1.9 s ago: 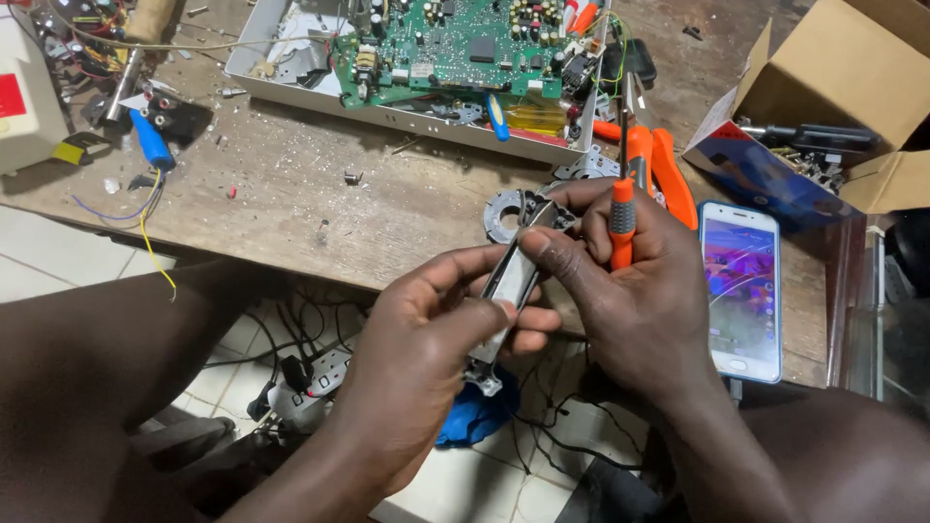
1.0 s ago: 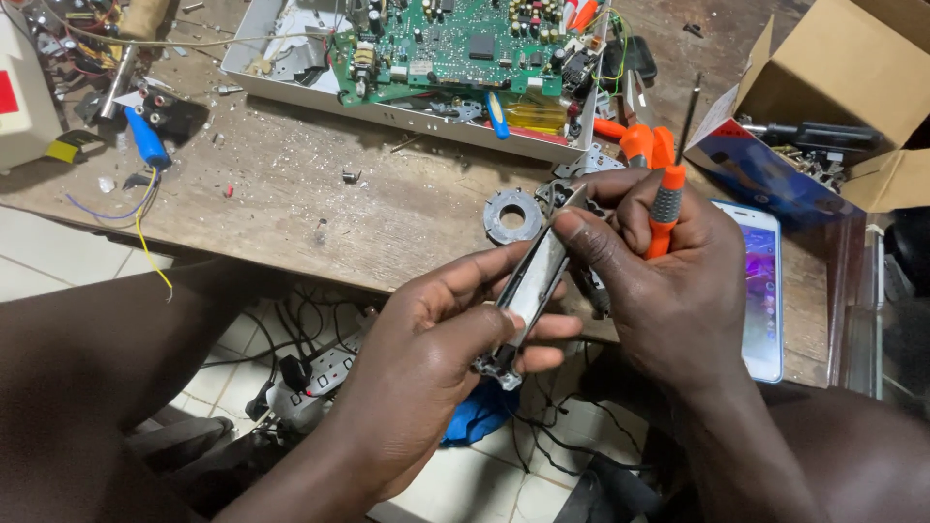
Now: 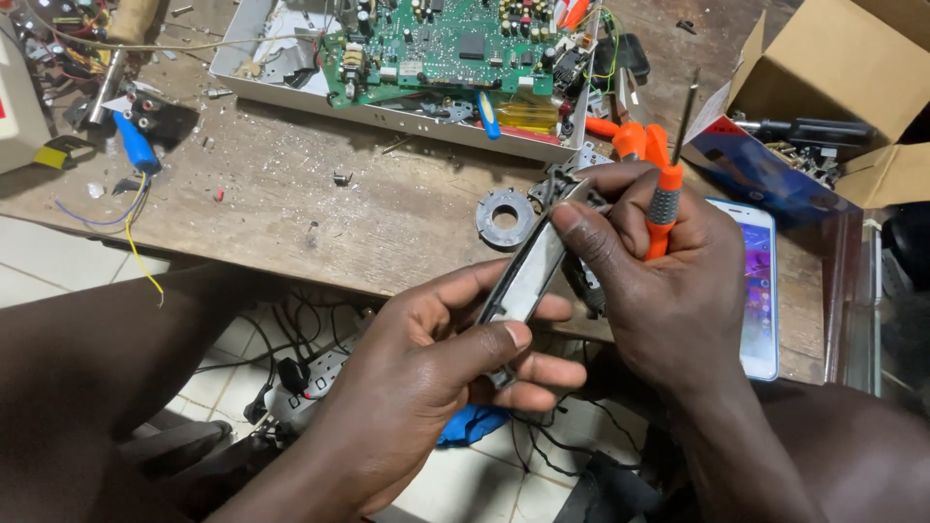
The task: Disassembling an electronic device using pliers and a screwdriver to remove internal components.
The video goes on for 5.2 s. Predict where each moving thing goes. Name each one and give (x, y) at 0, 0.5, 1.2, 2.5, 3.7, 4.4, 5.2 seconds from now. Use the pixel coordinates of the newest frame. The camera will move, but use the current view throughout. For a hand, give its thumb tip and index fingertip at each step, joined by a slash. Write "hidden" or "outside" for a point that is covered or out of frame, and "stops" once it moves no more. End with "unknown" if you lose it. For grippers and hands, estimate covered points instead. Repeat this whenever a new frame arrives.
orange and grey screwdriver: (667, 186) (657, 195) (660, 201) (668, 182) (694, 173) (665, 191) (776, 151)
steel knife blade: (538, 261) (529, 268) (529, 263) (549, 241) (569, 233) (539, 247) (625, 226)
metal knife handle half with spring mechanism: (526, 283) (517, 286) (508, 286) (512, 286) (523, 291) (506, 296) (507, 291)
left hand: (529, 324)/(554, 273) (512, 296)/(561, 275) (513, 294)/(533, 315) (492, 328)/(529, 271) (513, 327)/(564, 254) (504, 313)/(525, 262) (507, 279)/(525, 234)
right hand: (570, 212)/(638, 260) (561, 218)/(629, 266) (566, 218)/(633, 271) (571, 204)/(635, 255) (594, 196)/(659, 243) (569, 213)/(625, 257) (655, 169)/(704, 215)

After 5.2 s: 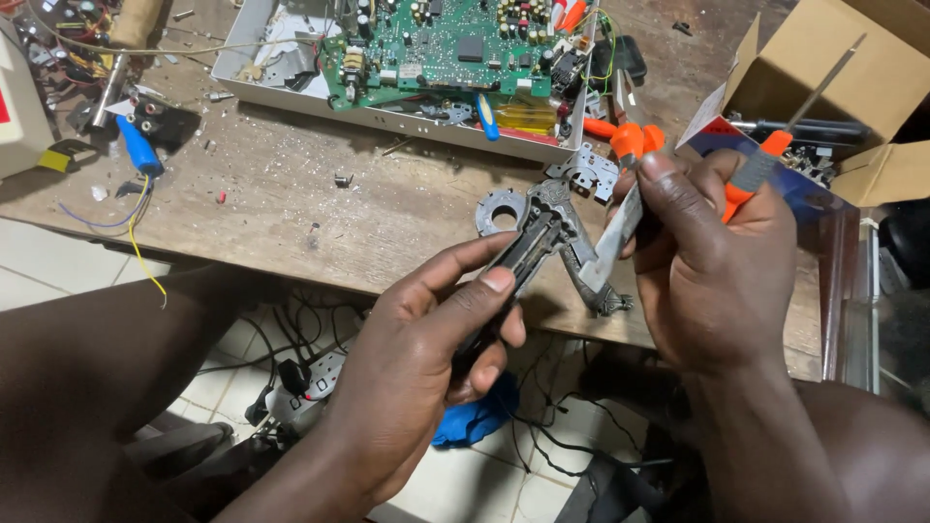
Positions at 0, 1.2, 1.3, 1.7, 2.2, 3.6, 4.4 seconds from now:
orange and grey screwdriver: (769, 150) (716, 163) (718, 162) (710, 169) (700, 170) (730, 165) (749, 172)
steel knife blade: (622, 225) (590, 245) (589, 245) (575, 237) (576, 240) (577, 215) (587, 227)
metal knife handle half with spring mechanism: (506, 289) (508, 307) (512, 306) (495, 278) (482, 270) (477, 276) (494, 297)
left hand: (506, 277)/(523, 233) (495, 279)/(526, 272) (501, 282)/(534, 267) (484, 272)/(501, 231) (506, 295)/(484, 227) (507, 303)/(488, 249) (504, 284)/(515, 261)
right hand: (651, 169)/(699, 213) (601, 191)/(661, 244) (604, 194)/(661, 241) (597, 200)/(656, 241) (591, 199)/(649, 236) (612, 185)/(662, 232) (620, 182)/(665, 230)

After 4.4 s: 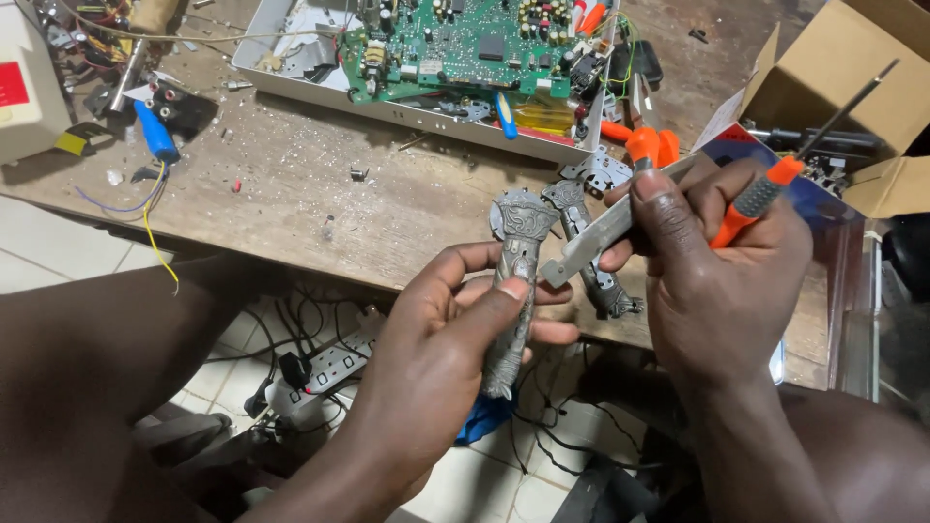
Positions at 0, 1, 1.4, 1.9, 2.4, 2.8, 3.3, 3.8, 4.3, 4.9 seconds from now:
orange and grey screwdriver: (777, 177) (776, 165) (749, 173) (716, 187) (685, 211) (654, 209) (666, 206) (675, 195) (600, 219) (624, 210)
steel knife blade: (610, 227) (611, 234) (591, 238) (572, 239) (554, 245) (541, 252) (544, 251) (488, 234) stops
metal knife handle half with spring mechanism: (513, 293) (510, 312) (509, 298) (519, 308) (519, 311) (509, 315) (516, 316) (481, 297) stops
metal knife handle cover half: (591, 260) (591, 260) (591, 260) (591, 260) (591, 260) (591, 260) (591, 260) (591, 260) (591, 241) (585, 246)
left hand: (525, 281)/(534, 259) (506, 255)/(529, 271) (509, 257)/(554, 277) (500, 255)/(556, 338) (524, 277)/(544, 247) (522, 283)/(548, 253) (528, 293)/(546, 249) (481, 266)/(502, 252) (483, 262)/(506, 256) (484, 259)/(501, 259)
right hand: (645, 183)/(688, 232) (648, 181)/(698, 232) (622, 198)/(673, 239) (598, 205)/(651, 252) (578, 213)/(634, 264) (562, 216)/(629, 268) (570, 223)/(643, 273) (602, 212)/(621, 236) (578, 251)/(634, 267) (569, 259)/(621, 276)

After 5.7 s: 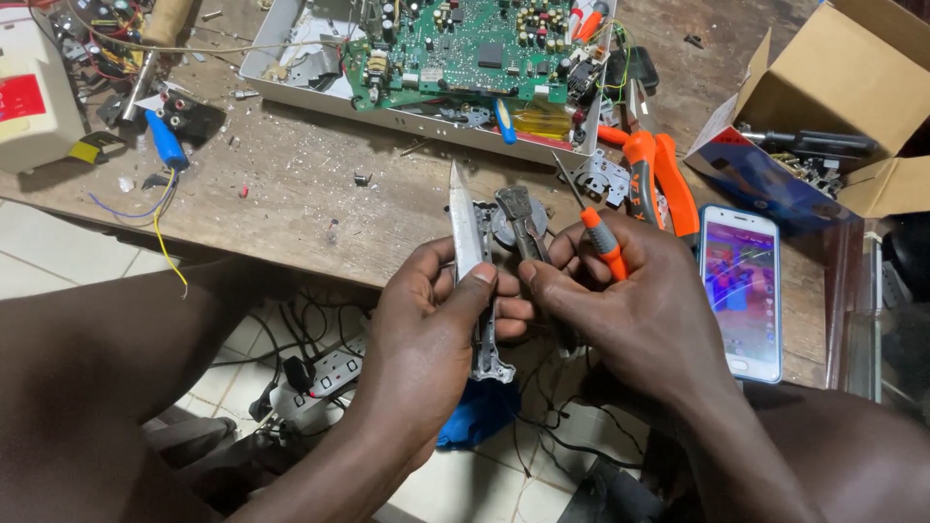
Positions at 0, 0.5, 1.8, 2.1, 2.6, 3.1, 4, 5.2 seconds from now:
orange and grey screwdriver: (594, 225) (596, 223) (654, 176) (666, 170) (690, 168) (680, 173) (687, 176) (666, 179)
steel knife blade: (466, 235) (472, 227) (507, 233) (529, 245) (555, 272) (548, 275) (541, 282) (507, 262)
metal knife handle half with spring mechanism: (481, 293) (483, 288) (508, 294) (522, 308) (537, 325) (533, 325) (527, 319) (504, 294)
metal knife handle cover half: (538, 267) (538, 265) (581, 237) (604, 246) (616, 226) (610, 224) (605, 219) (626, 235)
left hand: (486, 265)/(496, 256) (473, 254)/(506, 253) (523, 280)/(529, 263) (542, 292)/(555, 270) (551, 299)/(574, 285) (549, 306)/(573, 284) (532, 281)/(566, 276) (519, 270)/(532, 255)
right hand: (528, 270)/(554, 277) (529, 267)/(551, 271) (590, 227)/(592, 235) (592, 211)/(569, 219) (554, 232)/(610, 218) (551, 231)/(594, 212) (567, 228)/(654, 246) (567, 231)/(594, 245)

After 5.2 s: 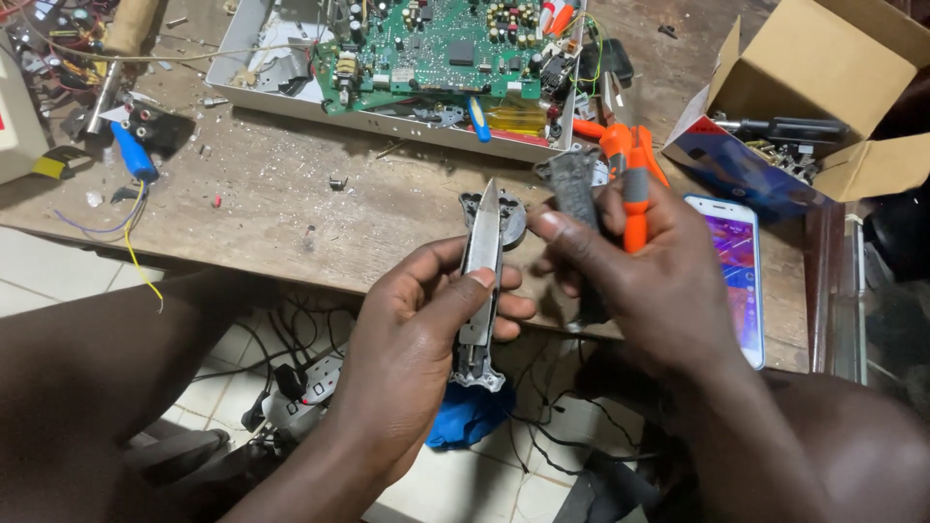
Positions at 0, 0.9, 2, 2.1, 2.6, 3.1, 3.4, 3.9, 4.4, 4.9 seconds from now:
orange and grey screwdriver: (635, 171) (768, 186) (762, 184) (760, 183) (809, 170) (620, 207) (643, 199) stops
steel knife blade: (481, 261) (480, 261) (479, 263) (480, 264) (482, 265) (463, 258) (451, 250) (448, 246) (449, 241) (456, 245)
metal knife handle half with spring mechanism: (480, 293) (477, 293) (477, 295) (478, 295) (480, 296) (465, 284) (453, 274) (454, 269) (457, 267) (462, 267)
metal knife handle cover half: (578, 232) hidden (754, 209) (750, 210) (785, 203) (535, 269) (550, 252) (538, 247) (544, 254) (538, 249)
left hand: (492, 269)/(507, 253) (494, 272)/(500, 253) (494, 275)/(494, 259) (494, 276)/(497, 259) (488, 277)/(500, 258) (440, 245)/(471, 251) (414, 242)/(449, 234) (419, 245)/(445, 234) (423, 243)/(455, 227) (431, 248)/(453, 224)
right hand: (540, 227)/(568, 241) (678, 243)/(790, 232) (680, 245)/(783, 226) (685, 249)/(782, 225) (713, 217)/(797, 228) (533, 265)/(596, 275) (566, 232)/(594, 269) (552, 232)/(580, 246) (569, 232)/(559, 236) (559, 232)/(563, 250)

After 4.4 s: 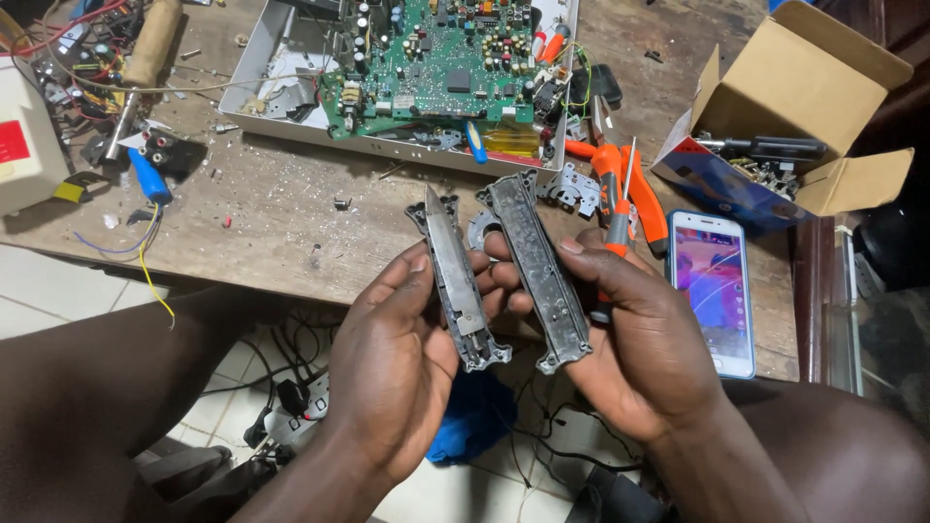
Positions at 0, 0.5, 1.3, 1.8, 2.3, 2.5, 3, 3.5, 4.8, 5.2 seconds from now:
orange and grey screwdriver: (620, 218) (623, 219) (626, 216) (619, 219) (630, 215) (635, 216) (645, 218) (645, 215) (558, 247) (542, 227)
steel knife blade: (449, 259) (455, 262) (457, 263) (461, 264) (455, 266) (431, 260) (404, 213) (408, 214) hidden hidden
metal knife handle half with spring mechanism: (456, 283) (461, 283) (463, 285) (467, 286) (460, 287) (436, 279) (386, 228) (389, 227) (337, 250) (337, 250)
metal knife handle cover half: (538, 270) (532, 266) (538, 279) (542, 287) (537, 280) (539, 274) (546, 272) (550, 269) (462, 270) (451, 277)
left hand: (425, 261)/(454, 245) (432, 266)/(452, 243) (439, 263)/(469, 249) (442, 263)/(477, 259) (441, 263)/(476, 246) (414, 252)/(442, 245) (393, 242)/(392, 207) (382, 238)/(400, 205) (440, 223)/(455, 202) (432, 218)/(476, 221)
right hand: (561, 250)/(552, 253) (552, 250)/(556, 266) (560, 257)/(579, 264) (557, 264)/(579, 272) (559, 259)/(580, 267) (555, 253)/(591, 286) (560, 252)/(538, 257) (561, 244)/(583, 271) (558, 255)/(582, 243) (594, 211)/(628, 194)

